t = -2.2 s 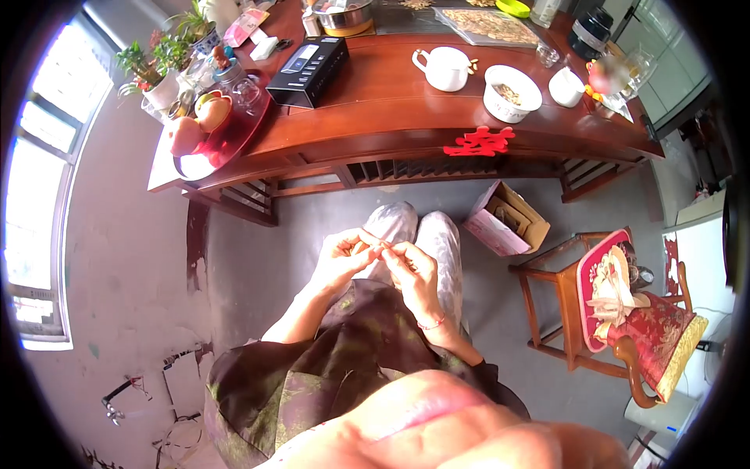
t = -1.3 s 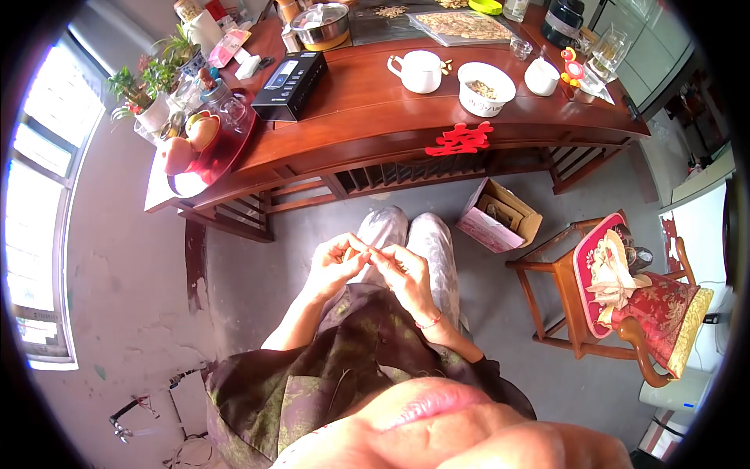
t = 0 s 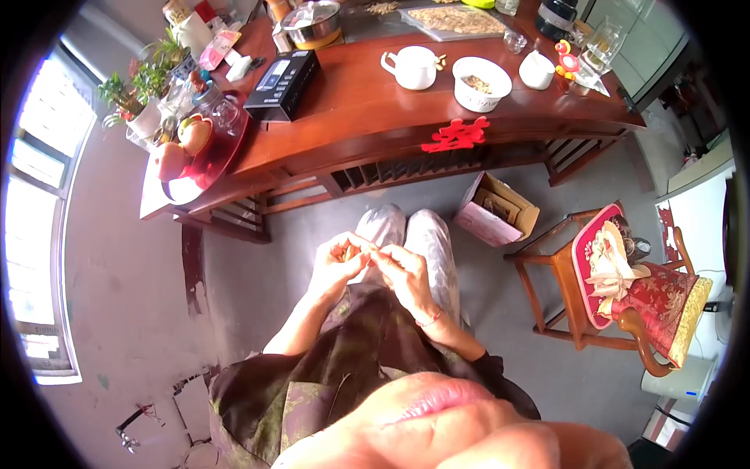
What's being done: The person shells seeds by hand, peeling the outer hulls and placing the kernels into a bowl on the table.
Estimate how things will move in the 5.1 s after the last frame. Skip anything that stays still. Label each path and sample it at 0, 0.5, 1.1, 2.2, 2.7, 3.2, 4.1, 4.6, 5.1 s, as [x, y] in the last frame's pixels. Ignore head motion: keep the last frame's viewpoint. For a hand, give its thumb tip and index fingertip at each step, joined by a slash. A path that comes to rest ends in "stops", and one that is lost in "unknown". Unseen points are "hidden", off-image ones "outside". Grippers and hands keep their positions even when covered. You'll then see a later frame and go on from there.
small seed in hull: [370, 252] [367, 254] [374, 246] [369, 252] [374, 247] [375, 244] [387, 248] [376, 243] [366, 237]
left hand: [369, 254]/[369, 251] [364, 256]/[361, 254] [367, 246]/[365, 249] [363, 251]/[364, 252] [368, 247]/[373, 247] [368, 245]/[371, 248] [385, 251]/[383, 253] [351, 232]/[351, 247] [358, 235]/[361, 240]
right hand: [377, 255]/[373, 264] [373, 262]/[371, 269] [381, 247]/[378, 252] [372, 256]/[372, 262] [378, 251]/[379, 255] [380, 249]/[381, 251] [393, 243]/[386, 254] [396, 247]/[385, 245] [375, 248]/[376, 238]

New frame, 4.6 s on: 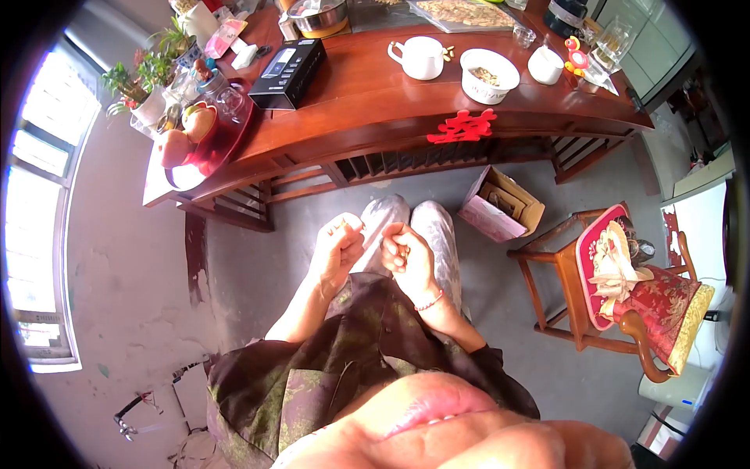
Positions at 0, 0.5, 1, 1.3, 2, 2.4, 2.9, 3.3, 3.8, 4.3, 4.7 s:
left hand: [353, 221]/[352, 236] [360, 223]/[363, 229] [347, 214]/[351, 221] [325, 207]/[337, 217] [331, 209]/[341, 222] [327, 205]/[347, 224] [319, 205]/[335, 206] unknown
right hand: [399, 237]/[387, 235] [377, 237]/[378, 228] [432, 159]/[436, 154] [494, 71]/[498, 68] [481, 47]/[489, 77] [388, 202]/[374, 215] [401, 203]/[382, 205] [439, 157]/[420, 146] [418, 136]/[399, 128] [439, 137]/[423, 124] [488, 135]/[478, 118]

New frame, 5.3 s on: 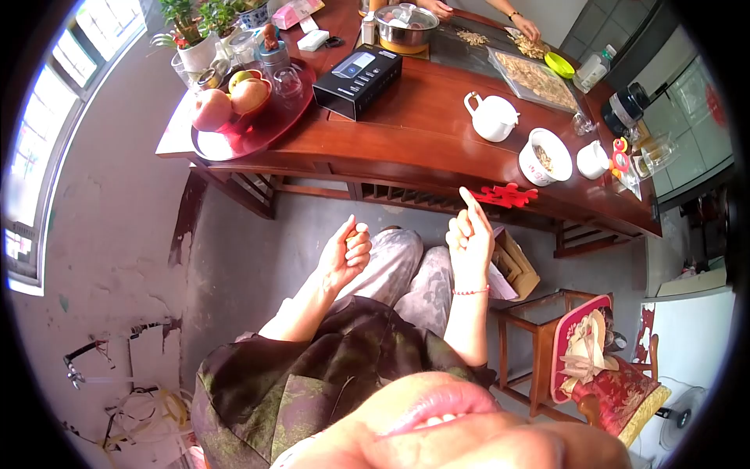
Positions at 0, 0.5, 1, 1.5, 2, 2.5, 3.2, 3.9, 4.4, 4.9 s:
handful of seeds: hidden hidden hidden [353, 245] [382, 263] [383, 264] [373, 265] [372, 269] [364, 270] [367, 272]
small seed in hull: hidden hidden hidden hidden hidden [391, 266] [407, 267] [408, 271] [396, 271] [396, 276]
left hand: [350, 216]/[361, 230] [336, 212]/[345, 223] [339, 212]/[349, 223] [347, 219]/[363, 218] [376, 241]/[393, 249] [381, 243]/[398, 248] [400, 267]/[399, 268] [401, 273]/[403, 269] [390, 274]/[392, 270] [392, 280]/[390, 276]
right hand: [476, 205]/[464, 190] [431, 169]/[423, 155] [405, 157]/[397, 144] [370, 265]/[368, 256] [377, 285]/[378, 274] [396, 275]/[398, 266] [410, 277]/[407, 279] [414, 280]/[405, 283] [405, 278]/[401, 283] [405, 282]/[405, 287]

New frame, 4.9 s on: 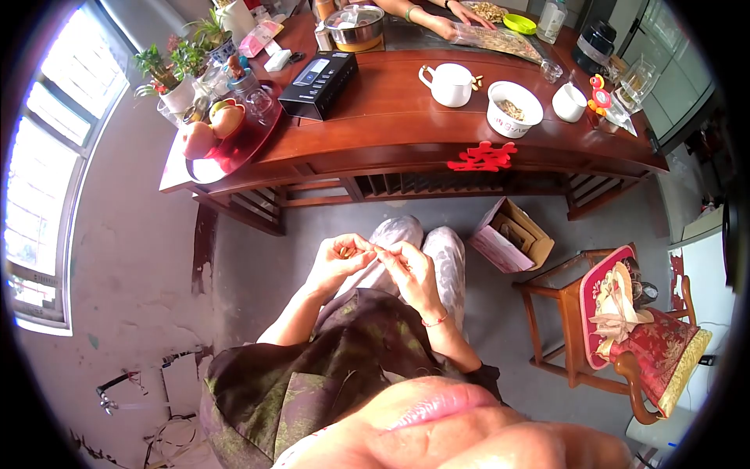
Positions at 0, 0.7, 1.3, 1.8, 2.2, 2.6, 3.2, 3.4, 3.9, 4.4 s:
right hand: [384, 254]/[387, 260] [382, 256]/[383, 265] [377, 254]/[377, 262] [375, 257]/[372, 264] [378, 253]/[374, 259] [381, 253]/[378, 259] [383, 250]/[380, 254] [382, 251]/[380, 260] [383, 252]/[378, 259] [395, 251]/[387, 256]

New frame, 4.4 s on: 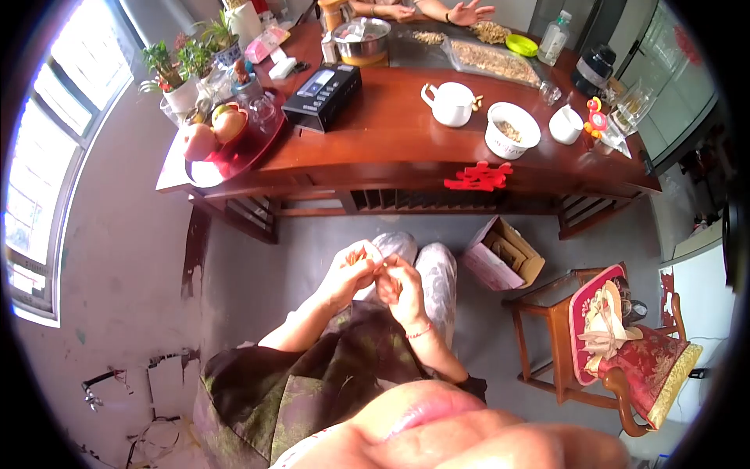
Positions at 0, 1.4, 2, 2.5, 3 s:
left hand: [376, 259]/[374, 262] [343, 233]/[360, 247] [343, 230]/[359, 243] [349, 233]/[364, 229] [353, 243]/[370, 246]
right hand: [391, 266]/[383, 270] [507, 165]/[506, 164] [533, 140]/[525, 142] [397, 246]/[385, 245] [359, 282]/[359, 273]

